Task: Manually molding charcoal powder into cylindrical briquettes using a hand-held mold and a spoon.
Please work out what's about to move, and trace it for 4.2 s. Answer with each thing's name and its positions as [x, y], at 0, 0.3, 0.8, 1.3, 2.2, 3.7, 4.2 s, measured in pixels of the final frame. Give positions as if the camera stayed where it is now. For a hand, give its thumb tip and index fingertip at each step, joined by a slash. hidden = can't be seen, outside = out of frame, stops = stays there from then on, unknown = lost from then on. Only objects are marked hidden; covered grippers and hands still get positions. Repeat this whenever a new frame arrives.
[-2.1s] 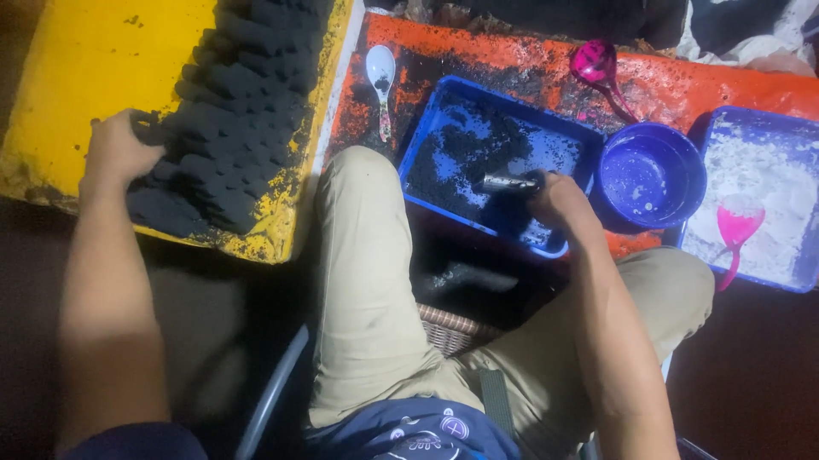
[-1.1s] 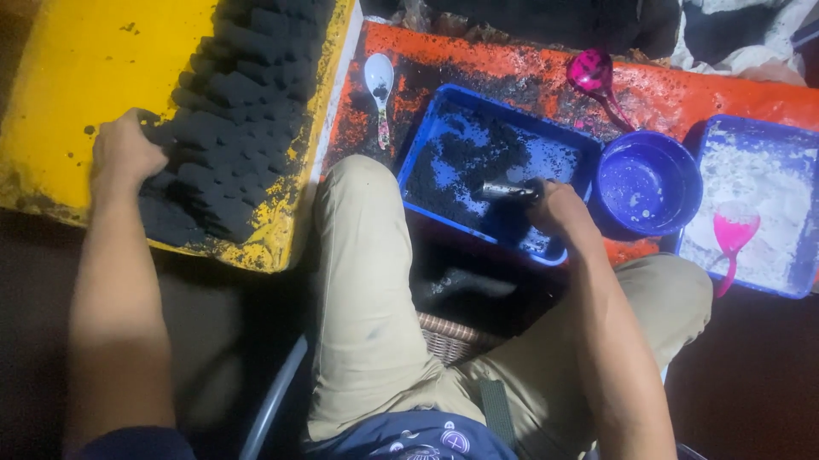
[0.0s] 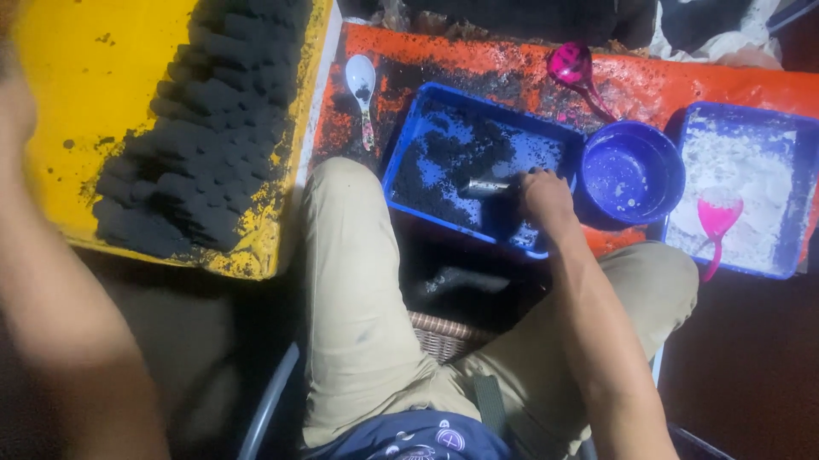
metal tube mold: [490, 187] [479, 188] [465, 181] [448, 160] [414, 139] [489, 161] [511, 167]
black plunger rod: [518, 188] [512, 188] [516, 196] [524, 176] [488, 144] [525, 151] [525, 151]
right hand: [529, 191]/[522, 190] [514, 207]/[508, 182] [515, 221]/[512, 190] [539, 191]/[537, 180] [498, 179]/[495, 159] [482, 180]/[486, 156] [497, 180]/[516, 157]

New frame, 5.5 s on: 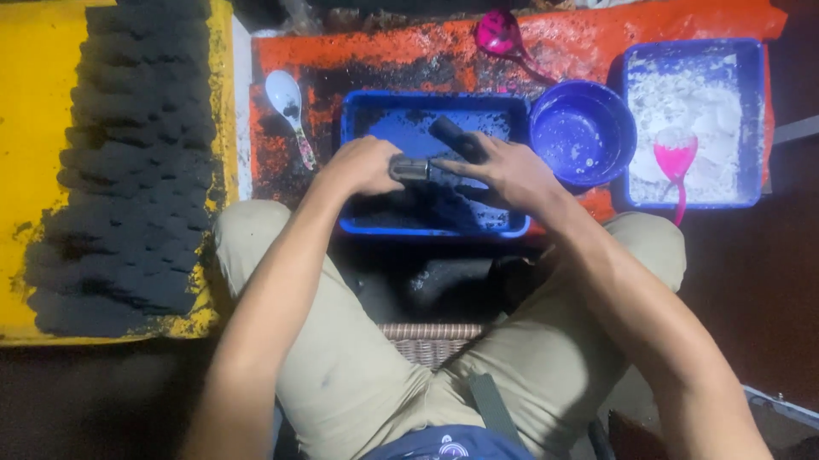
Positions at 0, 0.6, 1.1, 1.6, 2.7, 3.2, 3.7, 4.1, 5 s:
metal tube mold: [407, 169] [399, 178] [402, 163] [401, 163] [406, 157] [400, 168] [410, 152] [409, 151] [402, 152]
left hand: [405, 186]/[400, 179] [391, 205]/[389, 190] [389, 179]/[387, 162] [386, 178]/[387, 163] [385, 159]/[394, 157] [387, 196]/[386, 184] [395, 162]/[399, 153] [390, 162]/[397, 154] [387, 168]/[392, 161]
right hand: [465, 193]/[442, 165] [465, 177]/[444, 179] [433, 200]/[417, 176] [431, 176]/[433, 171] [438, 154]/[431, 163] [464, 178]/[421, 161] [432, 166]/[424, 157] [440, 190]/[426, 157] [443, 166]/[415, 151]

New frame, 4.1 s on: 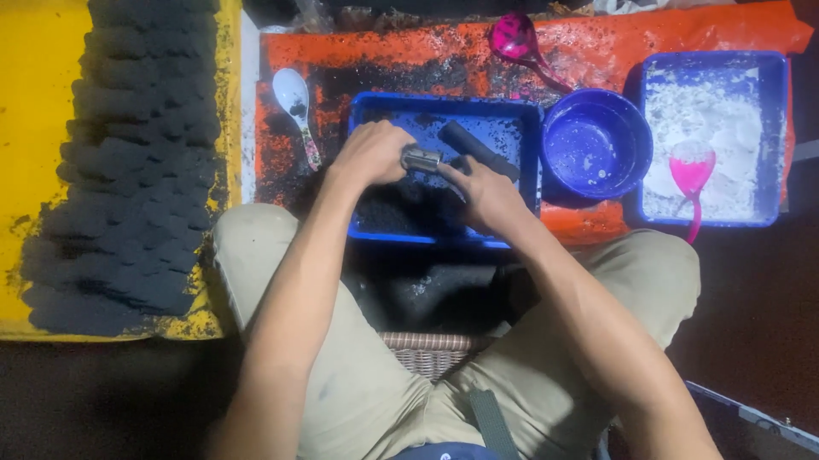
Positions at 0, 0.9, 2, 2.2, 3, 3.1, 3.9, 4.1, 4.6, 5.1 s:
metal tube mold: [418, 158] [411, 159] [420, 153] [431, 170] [438, 127] [442, 113] [427, 145] [424, 148] [449, 156] [494, 169]
left hand: [399, 169]/[406, 161] [395, 175]/[401, 168] [404, 171]/[411, 163] [412, 180]/[420, 169] [372, 152]/[353, 138] [374, 154]/[351, 150] [375, 151]/[375, 132] [411, 161]/[418, 114] [434, 171]/[437, 156] [436, 213]/[381, 163]
right hand: [449, 201]/[437, 166] [454, 177]/[426, 161] [448, 196]/[432, 158] [419, 201]/[419, 184] [436, 139]/[429, 96] [429, 122]/[438, 78] [420, 163]/[429, 136] [419, 171]/[425, 139] [441, 176]/[442, 145] [482, 190]/[491, 169]

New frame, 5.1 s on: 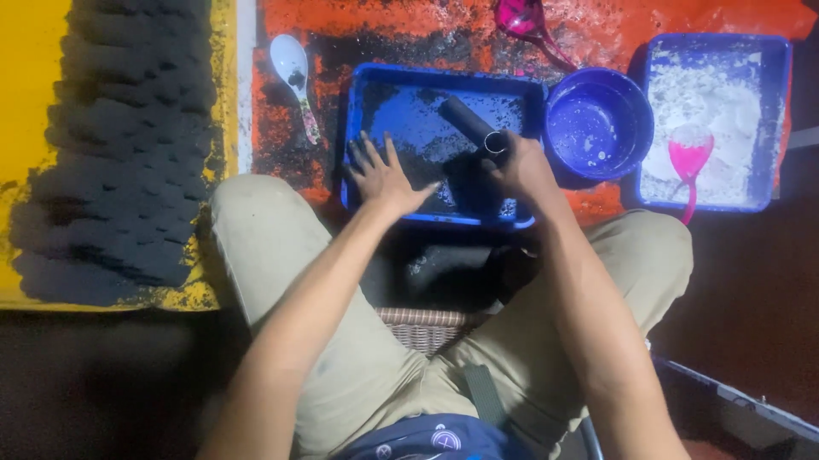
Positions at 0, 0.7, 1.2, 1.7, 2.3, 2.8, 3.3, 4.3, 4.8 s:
metal tube mold: [495, 146] [480, 149] [480, 149] [480, 149] [480, 149] [477, 137] stops
left hand: [437, 187]/[383, 134] [402, 154]/[388, 120] [344, 152]/[343, 142] [347, 141]/[343, 134] [352, 113]/[346, 107] [463, 163]/[470, 123] [470, 156]/[470, 150] [450, 166]/[444, 128] [441, 183]/[380, 142]
right hand: [485, 165]/[494, 144] [499, 183]/[505, 173] [415, 203]/[410, 139] [369, 207]/[358, 140] [398, 150]/[402, 131] [510, 85]/[501, 86] [481, 100]/[481, 97] [457, 156]/[478, 127] [464, 157]/[476, 130]

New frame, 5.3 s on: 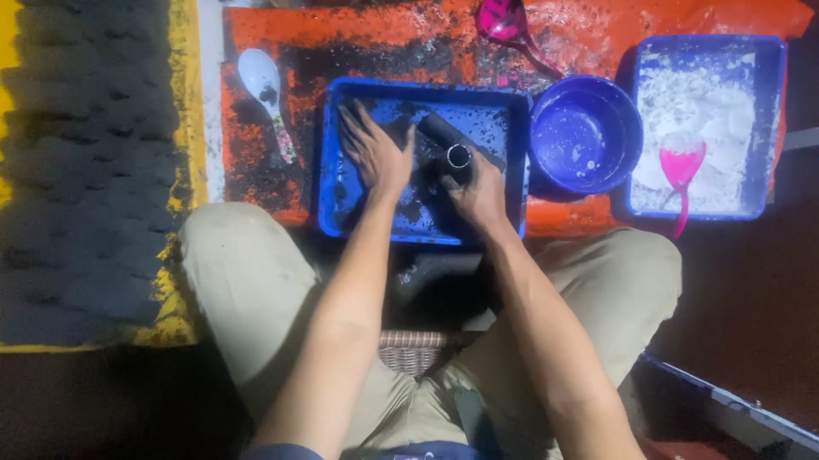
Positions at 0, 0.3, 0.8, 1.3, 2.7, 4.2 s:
metal tube mold: [457, 160] [456, 159] [453, 157] [457, 164] [486, 154] [441, 171]
left hand: [414, 128]/[356, 103] [395, 110]/[364, 97] [410, 117]/[398, 113] [461, 166]/[450, 129] [444, 189]/[417, 129] [409, 142]/[403, 134]
right hand: [444, 178]/[460, 148] [443, 175]/[459, 144] [443, 175]/[457, 145] [438, 172]/[453, 147] [468, 177]/[481, 161] [429, 193]/[440, 168]

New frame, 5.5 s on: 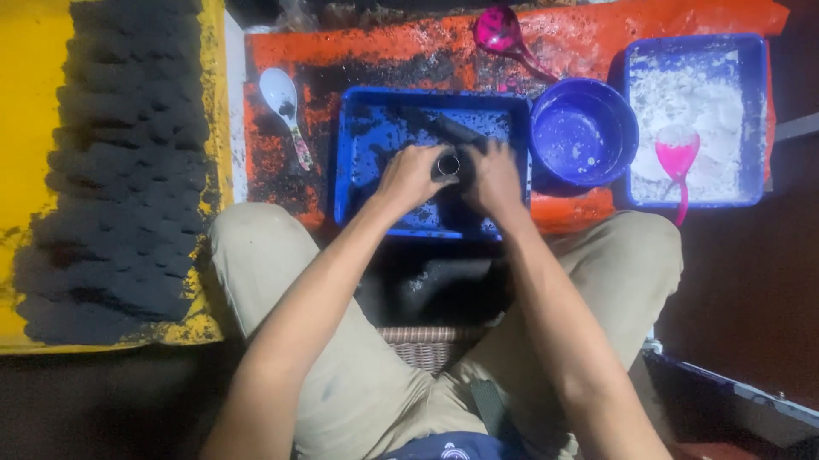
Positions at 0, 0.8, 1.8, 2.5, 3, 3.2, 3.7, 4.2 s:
metal tube mold: [445, 166] [436, 177] [436, 185] [437, 185] [446, 177] stops
black plunger rod: [466, 135] [486, 168] [456, 170] [451, 170] [454, 170] [458, 167] [448, 163] [450, 164]
left hand: [451, 178]/[451, 157] [446, 185]/[449, 177] [456, 188]/[454, 180] [450, 185]/[454, 173] [465, 182]/[464, 170] [470, 173]/[466, 171] [464, 173]/[462, 176] [462, 170]/[463, 174]
right hand: [466, 185]/[468, 148] [529, 186]/[521, 169] [457, 164]/[483, 144] [464, 161]/[466, 154] [463, 158]/[462, 146] [471, 166]/[465, 158] [455, 163]/[458, 162] [456, 160]/[460, 165]

